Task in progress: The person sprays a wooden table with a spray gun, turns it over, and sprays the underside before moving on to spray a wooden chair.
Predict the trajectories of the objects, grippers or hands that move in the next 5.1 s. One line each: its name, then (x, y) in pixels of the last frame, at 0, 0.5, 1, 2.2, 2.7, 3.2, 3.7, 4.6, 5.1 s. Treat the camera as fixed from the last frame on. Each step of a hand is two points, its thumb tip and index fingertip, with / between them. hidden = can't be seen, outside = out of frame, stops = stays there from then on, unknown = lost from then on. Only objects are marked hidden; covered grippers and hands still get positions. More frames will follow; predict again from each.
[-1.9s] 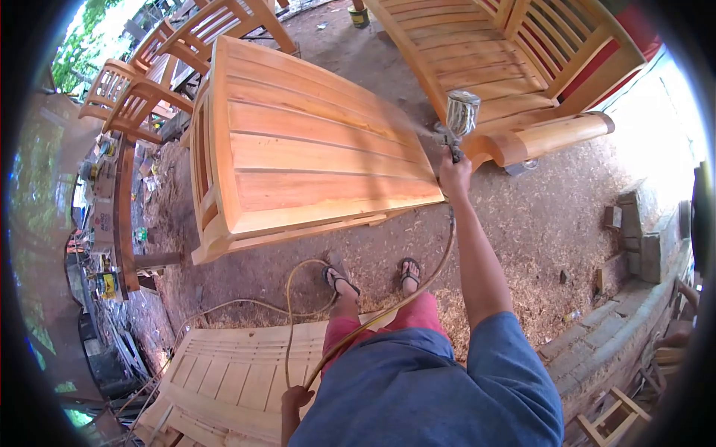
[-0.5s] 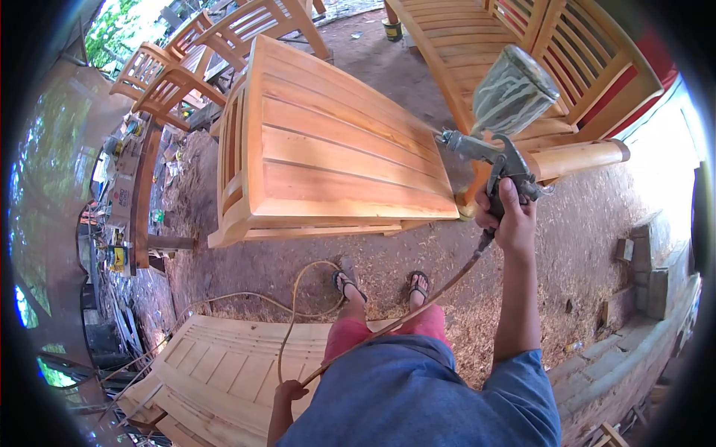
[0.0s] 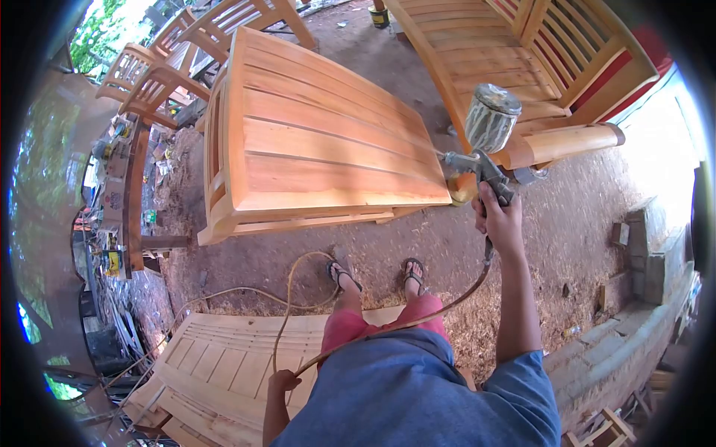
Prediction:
metal spray gun with cup: (484, 151) (480, 161) (466, 165) (531, 174) (504, 196) (500, 214) (512, 221) (505, 225) (520, 247)
yellow air hose: (285, 318) (286, 318) (287, 318) (286, 320) (290, 312) (290, 305) (287, 306) (288, 309) (301, 331)
left hand: (301, 381)/(292, 379) (302, 376)/(293, 375) (304, 373)/(295, 371) (302, 378)/(293, 376) (301, 363)/(291, 362) (302, 351)/(293, 353) (299, 355)/(290, 356) (297, 360)/(288, 363) (286, 338)/(277, 338)
right hand: (483, 184)/(480, 199) (473, 185)/(477, 182) (462, 190)/(470, 183) (546, 214)/(514, 222) (498, 225)/(498, 228) (496, 239)/(500, 232) (512, 252)/(508, 260) (511, 268)/(509, 273) (510, 268)/(508, 275)

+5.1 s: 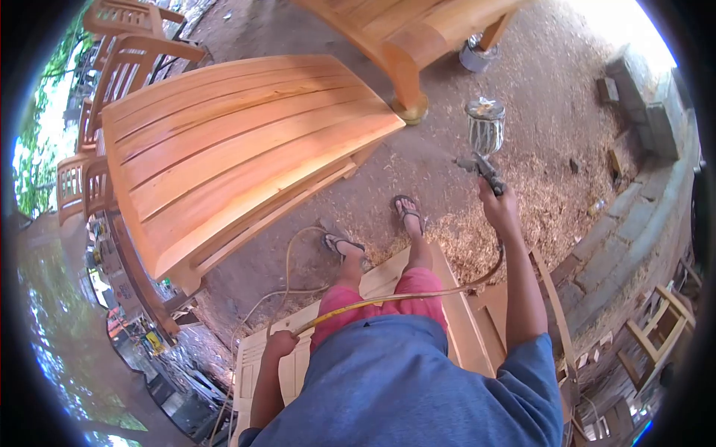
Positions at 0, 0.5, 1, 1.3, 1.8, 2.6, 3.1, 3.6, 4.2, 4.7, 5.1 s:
metal spray gun with cup: (483, 151) (491, 186) (483, 239) (361, 218) (236, 290) (169, 328) (160, 338) (143, 322) (144, 327) (151, 334) (149, 331)
yellow air hose: (308, 325) (295, 319) (301, 326) (315, 325) (265, 338) (256, 349) (253, 359) (207, 357) (195, 355) (198, 356) (180, 358)
left hand: (297, 338)/(290, 341) (286, 332)/(278, 331) (290, 340)/(284, 344) (317, 340)/(313, 346) (311, 332)/(310, 334) (272, 350)/(276, 346) (274, 362)/(270, 364) (211, 352)/(209, 350) (194, 342)/(193, 341) (195, 346)/(194, 345) (170, 341)/(170, 343)
right hand: (480, 182)/(483, 190) (485, 220)/(483, 226) (501, 308)/(460, 260) (391, 280)/(371, 241) (282, 328)/(286, 309) (191, 348)/(189, 335) (176, 351)/(171, 342) (154, 333)/(148, 325) (152, 336)/(149, 329) (160, 344)/(158, 338) (156, 340)/(157, 338)

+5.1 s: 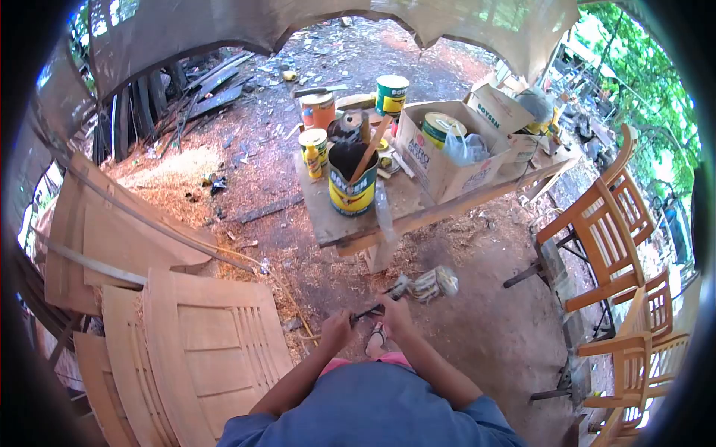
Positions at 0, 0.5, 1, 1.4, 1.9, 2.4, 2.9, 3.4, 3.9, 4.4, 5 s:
metal spray gun with cup: (412, 291) (414, 203) (415, 190) (406, 182) (398, 184) (398, 184) hidden hidden hidden hidden hidden
yellow air hose: (300, 315) (283, 252) (289, 225) (263, 213) outside stops
left hand: (354, 322)/(350, 314) (364, 252)/(355, 246) (397, 218)/(388, 208) (399, 214)/(391, 207) (391, 209)/(381, 204) (401, 225)/(394, 202) (457, 281)/(455, 268) (479, 326)/(476, 319) (521, 334)/(518, 327) (506, 361)/(503, 353) (511, 372)/(506, 368)
right hand: (379, 297)/(381, 293) (390, 210)/(392, 212) (394, 204)/(396, 206) (390, 198)/(392, 200) (406, 258)/(404, 266) (422, 350)/(417, 355) (445, 409)/(436, 412) (430, 419)/(419, 419) (450, 401)/(444, 399) (430, 416)/(427, 415) (441, 420)/(432, 418)

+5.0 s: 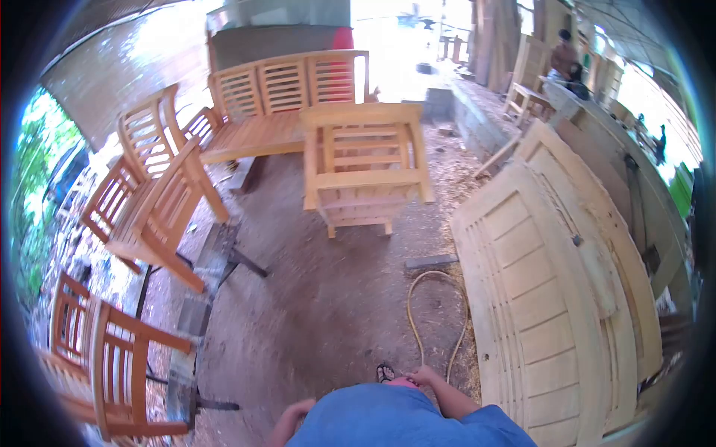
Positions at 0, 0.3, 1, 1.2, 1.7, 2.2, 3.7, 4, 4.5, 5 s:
left hand: (323, 404)/(323, 406) (286, 397)/(294, 398) outside unknown
right hand: (404, 377)/(408, 378) (410, 377)/(412, 380) (409, 375)/(411, 378) (405, 373)/(407, 375) (404, 372)/(407, 375) (404, 374)/(406, 377) (354, 395)/(362, 396) (372, 396)/(377, 398) (375, 394)/(381, 396) (388, 388)/(391, 391)

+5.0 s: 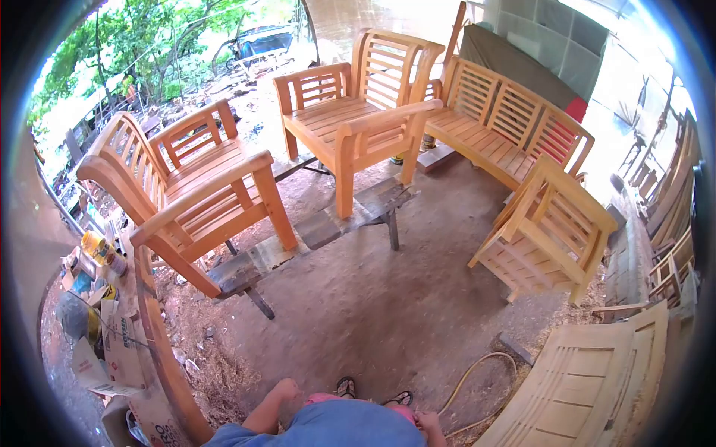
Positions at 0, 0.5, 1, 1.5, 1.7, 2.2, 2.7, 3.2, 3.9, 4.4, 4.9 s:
left hand: (303, 392)/(295, 396) (326, 392)/(323, 393) (368, 378)/(360, 379) (408, 367)/(398, 366) (406, 357)/(399, 356) (455, 275)/(449, 278) (414, 344)/(407, 348) (431, 330)/(421, 334) (513, 266)/(511, 269) (538, 248)/(540, 247) (532, 255)/(534, 256)
right hand: (416, 413)/(415, 418) (436, 395)/(436, 401) (462, 409)/(460, 413) (459, 429)/(455, 435) (467, 412)/(466, 418) (534, 321)/(530, 325) (563, 239)/(558, 241) (601, 212)/(604, 210) (599, 210)/(606, 207) (600, 211)/(606, 211) (605, 223)/(600, 223)

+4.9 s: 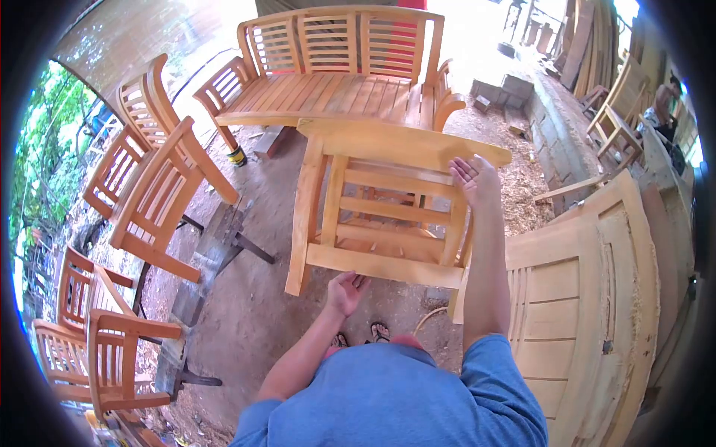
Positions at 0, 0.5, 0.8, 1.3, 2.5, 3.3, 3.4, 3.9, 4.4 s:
slatted wooden table: (389, 209) (389, 209) (389, 209) (382, 257) (385, 273) (369, 330) (363, 333) (341, 338) (348, 329)
left hand: (351, 272)/(358, 267) (346, 293)/(354, 289) (346, 307)/(359, 305) (339, 323)/(351, 320) (335, 286)/(346, 288) (332, 387)/(332, 385) (330, 395)/(331, 393) (295, 397)/(297, 396) (290, 398)/(290, 397)
right hand: (476, 156)/(465, 157) (477, 171)/(461, 177) (484, 182)/(461, 192) (482, 221)/(461, 223) (449, 321)/(445, 309) (414, 402)/(403, 398) (409, 408)/(398, 404) (342, 441)/(340, 440) outside

